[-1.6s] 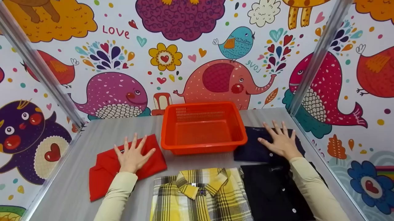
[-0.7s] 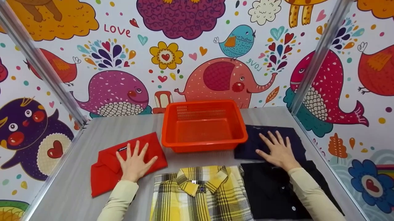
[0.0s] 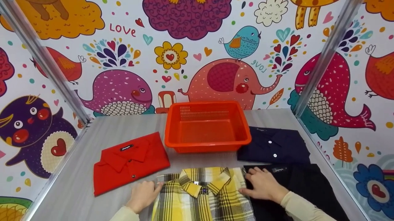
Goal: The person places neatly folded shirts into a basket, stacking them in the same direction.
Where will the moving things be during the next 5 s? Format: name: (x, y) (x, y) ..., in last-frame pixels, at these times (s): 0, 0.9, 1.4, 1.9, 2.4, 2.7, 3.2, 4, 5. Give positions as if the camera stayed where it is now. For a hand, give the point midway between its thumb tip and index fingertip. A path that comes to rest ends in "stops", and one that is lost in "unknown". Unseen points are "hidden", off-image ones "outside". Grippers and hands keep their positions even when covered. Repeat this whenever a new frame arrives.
yellow plaid shirt: (203, 197) (200, 194) (198, 189) (197, 180) (202, 161) (208, 146) (210, 127) (209, 117) (208, 129)
left hand: (159, 191) (162, 183) (162, 179) (160, 175) (160, 155) (166, 140) (170, 120) (172, 108) (172, 117)
right hand: (242, 188) (230, 182) (232, 175) (233, 175) (238, 155) (244, 144) (245, 122) (244, 107) (242, 118)

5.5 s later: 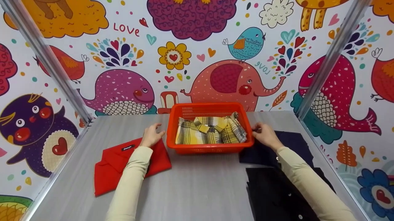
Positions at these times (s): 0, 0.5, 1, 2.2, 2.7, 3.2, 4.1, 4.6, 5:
black shirt: (289, 196) (289, 196) (289, 196) (289, 196) hidden hidden (272, 194) (263, 190) (252, 179)
left hand: (163, 131) (160, 139) (164, 152) (209, 174) (225, 179) (236, 191) (236, 189) (230, 185) (220, 178)
right hand: (253, 134) (262, 142) (270, 151) (313, 172) unknown

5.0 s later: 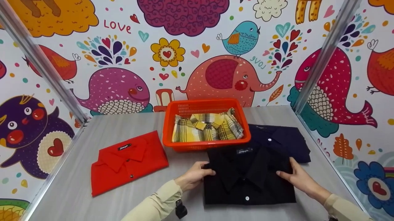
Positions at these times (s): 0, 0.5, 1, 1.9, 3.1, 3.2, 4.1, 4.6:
black shirt: (249, 176) (236, 152) (219, 127) (207, 111) (204, 127) stops
left hand: (216, 175) (204, 154) (188, 128) (178, 109) (171, 117) (170, 119) (165, 134) (162, 145)
right hand: (284, 167) (271, 145) (253, 118) (238, 102) (246, 115) (249, 117) (278, 129) (298, 138)

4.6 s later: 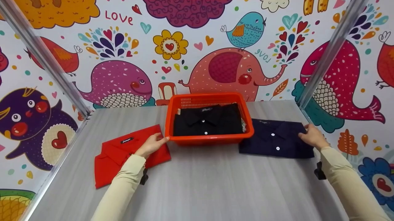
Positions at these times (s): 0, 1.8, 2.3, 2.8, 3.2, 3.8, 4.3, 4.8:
navy blue shirt: (276, 139) (277, 148) (281, 153) (285, 160) (285, 161) (284, 165) (284, 171) (275, 170)
left hand: (164, 139) (222, 168) (237, 155) (247, 156) (251, 158) (251, 158) (253, 162) (244, 164)
right hand: (302, 133) (310, 152) unknown

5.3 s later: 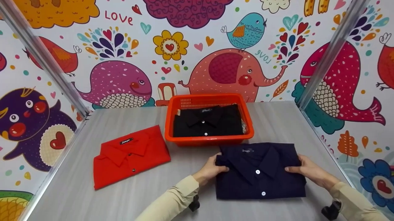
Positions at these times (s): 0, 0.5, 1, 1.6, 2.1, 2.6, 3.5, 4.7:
navy blue shirt: (260, 171) (246, 170) (231, 161) (222, 148) (218, 132) (212, 118) (210, 113) (210, 121)
left hand: (228, 163) (213, 164) (198, 157) (190, 146) (186, 129) (182, 113) (179, 107) (157, 131)
right hand: (285, 164) (273, 163) (258, 157) (249, 145) (245, 128) (243, 110) (239, 103) (256, 131)

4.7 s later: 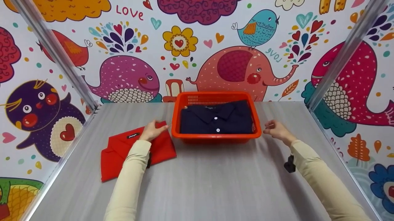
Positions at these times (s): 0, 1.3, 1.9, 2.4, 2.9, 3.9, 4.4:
red shirt: (137, 150) (139, 150) (141, 151) (144, 151) (144, 156) (146, 162) (146, 169)
left hand: (163, 127) (105, 158) (110, 163) (118, 161) (118, 165) (119, 172) (123, 174)
right hand: (263, 131) (249, 152) (246, 154) (240, 156) (222, 157) (182, 154) (174, 157)

